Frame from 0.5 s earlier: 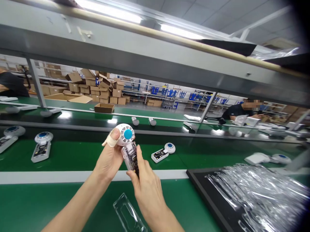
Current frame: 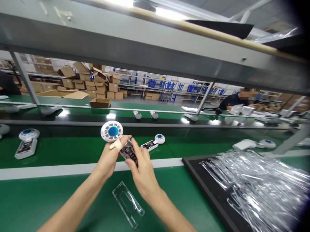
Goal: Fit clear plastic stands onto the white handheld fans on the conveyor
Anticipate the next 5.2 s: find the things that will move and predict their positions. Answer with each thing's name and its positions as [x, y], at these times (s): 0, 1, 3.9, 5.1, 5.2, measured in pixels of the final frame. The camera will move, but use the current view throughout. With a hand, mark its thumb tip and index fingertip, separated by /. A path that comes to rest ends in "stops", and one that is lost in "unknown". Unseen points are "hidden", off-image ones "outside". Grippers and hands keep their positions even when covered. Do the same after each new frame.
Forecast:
white handheld fan: [121, 143] [91, 141] hidden hidden hidden
white handheld fan: [246, 145] [246, 145] [246, 145] [212, 149] [211, 149]
clear plastic stand: [129, 152] [93, 145] hidden hidden hidden
left hand: [130, 137]/[130, 136] [129, 133]/[125, 127] unknown
right hand: [132, 155]/[133, 139] [133, 206]/[129, 207] outside [266, 204]/[242, 185] [262, 204]/[241, 186]

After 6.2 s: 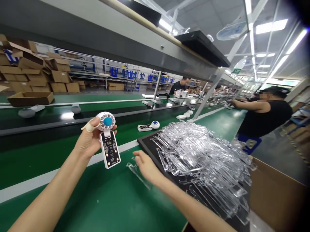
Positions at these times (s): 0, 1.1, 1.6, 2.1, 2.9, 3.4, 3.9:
white handheld fan: [108, 138] [110, 134] [109, 144] [80, 132] [51, 140] stops
white handheld fan: [149, 126] [149, 126] [149, 126] [149, 126] [115, 143] [119, 145] [121, 148]
clear plastic stand: hidden [114, 146] [126, 148] [81, 136] [50, 146] stops
clear plastic stand: hidden hidden hidden hidden [176, 154] [153, 150] hidden
left hand: [103, 118]/[106, 117] [106, 123]/[111, 121] [126, 143]/[122, 138] [90, 126]/[80, 124] [128, 142]/[126, 135] [117, 122]/[117, 125] [119, 125]/[118, 126]

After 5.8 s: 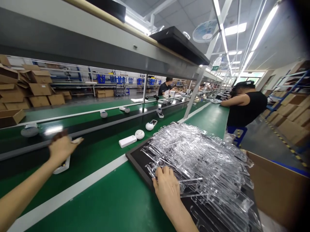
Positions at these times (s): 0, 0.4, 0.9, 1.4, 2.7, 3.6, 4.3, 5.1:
white handheld fan: [64, 161] [44, 163] [44, 163] [44, 163] hidden hidden hidden hidden
white handheld fan: [132, 139] [126, 142] [112, 154] [99, 157] [64, 162] [17, 179] [17, 179] hidden
white handheld fan: [151, 125] [151, 125] [151, 125] [151, 125] [151, 125] [91, 159] [90, 163] [85, 149]
clear plastic stand: [62, 166] [41, 170] [41, 170] [41, 170] hidden hidden hidden hidden
clear plastic stand: [156, 173] [160, 170] [120, 160] [107, 167] [63, 167] [17, 186] [17, 186] hidden
clear plastic stand: hidden hidden hidden hidden hidden [115, 158] [106, 169] [83, 156]
left hand: [87, 138]/[82, 136] [140, 141]/[136, 132] [106, 132]/[114, 133] [92, 139]/[107, 135] [79, 142]/[67, 143] [87, 131]/[89, 132] [105, 149]/[110, 147] [96, 139]/[88, 136]
right hand: [157, 177]/[157, 177] [160, 170]/[162, 164] [123, 170]/[128, 148] [108, 176]/[118, 150] [167, 158]/[165, 157] [115, 163]/[118, 145] [113, 176]/[113, 153] [151, 158]/[151, 153]

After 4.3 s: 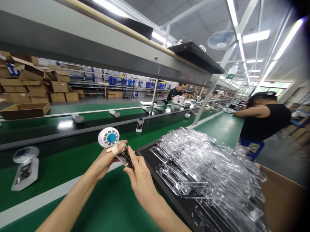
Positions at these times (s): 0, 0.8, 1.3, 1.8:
white handheld fan: [118, 148] [103, 141] [91, 142] [91, 142]
white handheld fan: [140, 125] [140, 125] [133, 127] [148, 128]
clear plastic stand: [126, 157] [99, 147] [83, 150] [83, 150]
clear plastic stand: hidden [157, 153] [161, 151] [161, 141]
left hand: [125, 141]/[125, 142] [110, 135]/[103, 131] [132, 122]/[130, 123] [142, 119]/[138, 119]
right hand: [128, 167]/[128, 147] [159, 158]/[159, 154] [167, 158]/[160, 146] [164, 145]/[161, 135]

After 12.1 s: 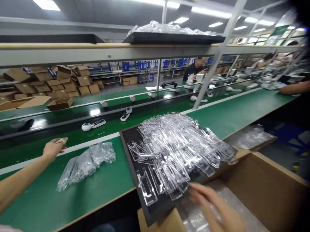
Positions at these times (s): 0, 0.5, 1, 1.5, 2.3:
white handheld fan: [93, 125] [93, 125] [89, 126] [60, 144] [71, 138]
clear plastic stand: hidden hidden [137, 139] [108, 153] [54, 146]
left hand: [70, 138]/[65, 140] [75, 126]/[77, 130] [77, 128]/[73, 126] [42, 128]/[47, 128] [31, 134]/[41, 131]
right hand: [177, 177]/[171, 171] [136, 152]/[138, 144] [134, 145]/[138, 138] [107, 154]/[110, 146] [54, 152]/[60, 139]

